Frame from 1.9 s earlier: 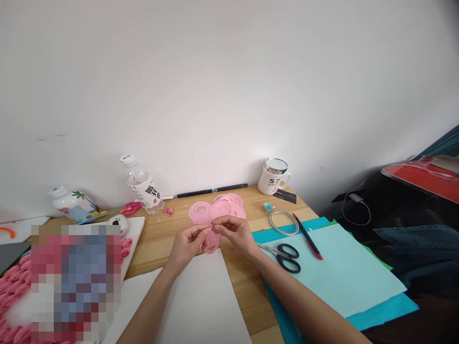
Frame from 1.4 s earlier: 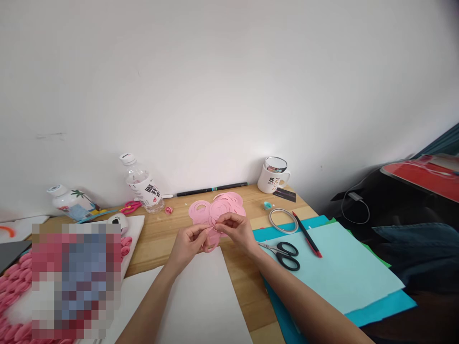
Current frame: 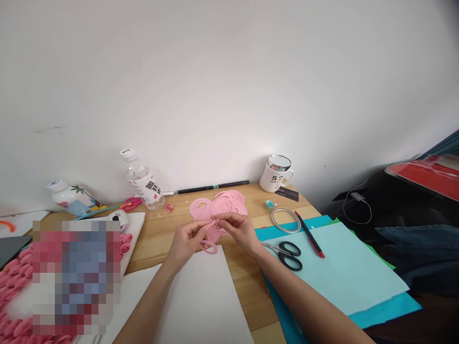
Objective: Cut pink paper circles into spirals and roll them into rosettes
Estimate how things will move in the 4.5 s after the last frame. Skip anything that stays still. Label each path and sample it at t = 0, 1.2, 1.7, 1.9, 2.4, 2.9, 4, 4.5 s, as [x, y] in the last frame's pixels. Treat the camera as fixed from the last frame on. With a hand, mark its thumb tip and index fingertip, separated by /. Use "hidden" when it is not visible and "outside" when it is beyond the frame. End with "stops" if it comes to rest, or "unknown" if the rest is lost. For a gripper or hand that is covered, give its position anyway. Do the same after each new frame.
left hand: [211, 228]/[215, 226] [212, 225]/[214, 224] [212, 228]/[215, 224] [213, 229]/[216, 226] [209, 225]/[210, 229] [211, 229]/[209, 239] [212, 228]/[213, 231] [209, 227]/[211, 229]

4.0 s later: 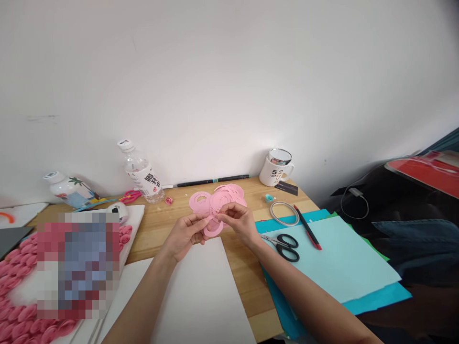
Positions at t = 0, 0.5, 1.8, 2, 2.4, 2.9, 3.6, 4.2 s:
right hand: [219, 217]/[222, 213] [220, 213]/[217, 209] [218, 215]/[213, 210] [219, 215]/[215, 209] [216, 222]/[218, 217] [217, 221]/[216, 216] [216, 220]/[213, 215] [216, 223]/[216, 219]

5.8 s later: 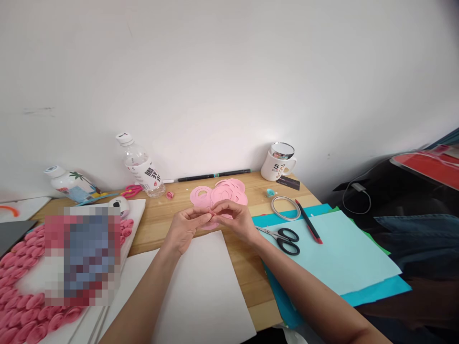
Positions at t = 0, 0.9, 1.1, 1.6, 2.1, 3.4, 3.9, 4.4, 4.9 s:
left hand: [211, 215]/[209, 211] [215, 216]/[211, 212] [217, 220]/[213, 213] [211, 212]/[209, 213] [219, 215]/[217, 218] [211, 210]/[208, 209] [212, 211]/[210, 208] stops
right hand: [214, 219]/[216, 214] [217, 213]/[220, 208] [215, 216]/[218, 211] [212, 220]/[214, 213] [219, 220]/[216, 218] [212, 216]/[215, 216] [215, 213]/[215, 214] stops

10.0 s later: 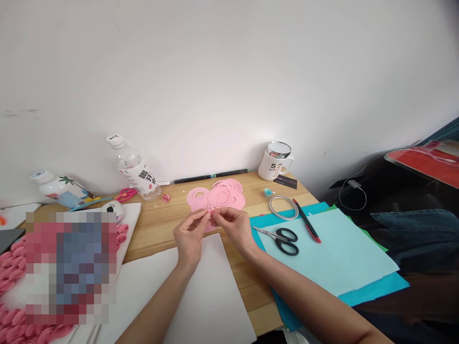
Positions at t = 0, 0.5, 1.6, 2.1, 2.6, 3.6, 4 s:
left hand: [211, 216]/[208, 210] [212, 217]/[211, 213] [214, 219]/[210, 209] [210, 219]/[208, 207] [209, 220]/[207, 208] [210, 221]/[214, 214] [211, 221]/[216, 216]
right hand: [214, 214]/[211, 215] [214, 216]/[212, 218] [216, 220]/[215, 221] stops

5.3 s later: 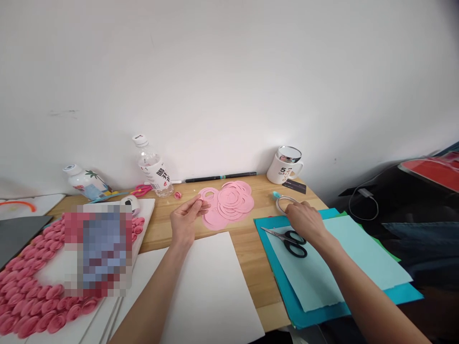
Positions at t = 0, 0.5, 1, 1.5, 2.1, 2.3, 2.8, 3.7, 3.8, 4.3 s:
pink paper spiral: [202, 202] [203, 204] [202, 204] [180, 199] [179, 199] [178, 198] [180, 200] [180, 199] [180, 199] [195, 202]
white tape roll: hidden [209, 228] [204, 231] [204, 225] [196, 213] [195, 211] [199, 212] [199, 213] [199, 213] [205, 221]
black-handled scissors: [288, 240] [288, 240] [288, 240] [288, 240] [288, 240] [288, 240] [275, 226] [221, 226] [221, 226] [262, 229]
left hand: [202, 202]/[200, 196] [204, 203]/[202, 197] [204, 204]/[203, 200] [185, 200]/[182, 194] [182, 201]/[180, 195] [180, 200]/[177, 195] [183, 201]/[179, 195] [183, 201]/[179, 194] [183, 200]/[180, 194] [196, 203]/[196, 196]

